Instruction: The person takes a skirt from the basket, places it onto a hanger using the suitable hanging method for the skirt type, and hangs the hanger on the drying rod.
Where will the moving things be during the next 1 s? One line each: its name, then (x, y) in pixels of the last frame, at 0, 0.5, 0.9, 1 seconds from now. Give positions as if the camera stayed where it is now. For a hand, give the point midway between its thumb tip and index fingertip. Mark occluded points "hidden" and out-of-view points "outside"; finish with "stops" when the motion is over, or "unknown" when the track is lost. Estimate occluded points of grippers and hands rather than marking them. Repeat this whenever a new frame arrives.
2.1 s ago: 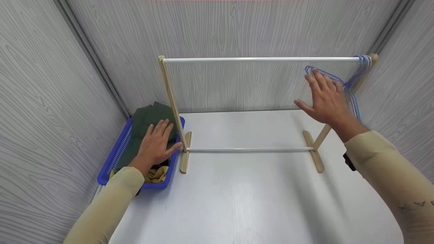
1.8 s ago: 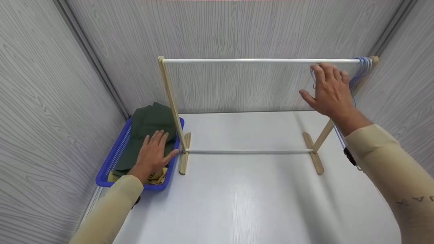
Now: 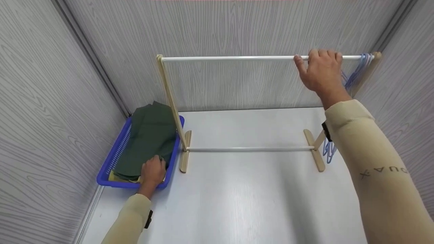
left hand: (159, 159) (157, 158) (156, 147) (157, 144)

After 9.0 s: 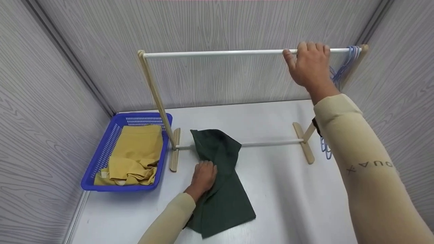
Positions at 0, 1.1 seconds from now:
dark green skirt: (221, 186) (230, 186)
left hand: (211, 165) (185, 147)

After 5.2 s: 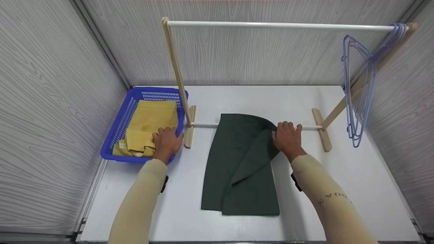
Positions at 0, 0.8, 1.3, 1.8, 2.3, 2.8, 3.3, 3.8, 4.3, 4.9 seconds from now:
dark green skirt: (241, 166) (241, 166) (240, 166) (241, 165) (244, 163) (244, 168) (245, 170) (241, 174) (244, 174) (250, 173)
left hand: (177, 127) (176, 129) (193, 123) (223, 122) (240, 113) (242, 123) (250, 128) (242, 131) (235, 129) (221, 128)
right hand: (275, 128) (275, 133) (270, 124) (269, 115) (262, 110) (260, 122) (255, 128) (256, 130) (263, 125) (274, 125)

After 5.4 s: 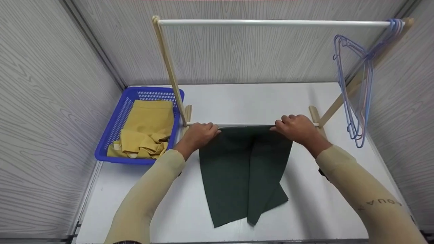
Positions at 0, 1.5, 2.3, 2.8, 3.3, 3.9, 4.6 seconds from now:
left hand: (216, 127) (232, 132) (224, 131) (215, 133) (211, 117) (234, 120) (232, 122)
right hand: (274, 124) (252, 132) (265, 125) (267, 126) (274, 120) (249, 122) (241, 118)

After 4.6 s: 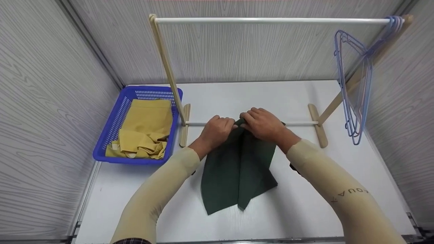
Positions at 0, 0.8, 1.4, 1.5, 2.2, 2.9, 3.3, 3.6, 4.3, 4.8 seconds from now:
dark green skirt: (239, 166) (239, 166) (239, 157) (239, 156) (246, 144) (247, 137) (247, 137) (250, 137) (242, 146) (234, 141)
left hand: (231, 121) (228, 125) (223, 125) (223, 124) (214, 124) (201, 124) (202, 123) (199, 124) (189, 121) (178, 94)
right hand: (240, 118) (243, 115) (248, 108) (250, 107) (267, 93) (281, 91) (285, 93) (294, 93) (298, 108) (295, 107)

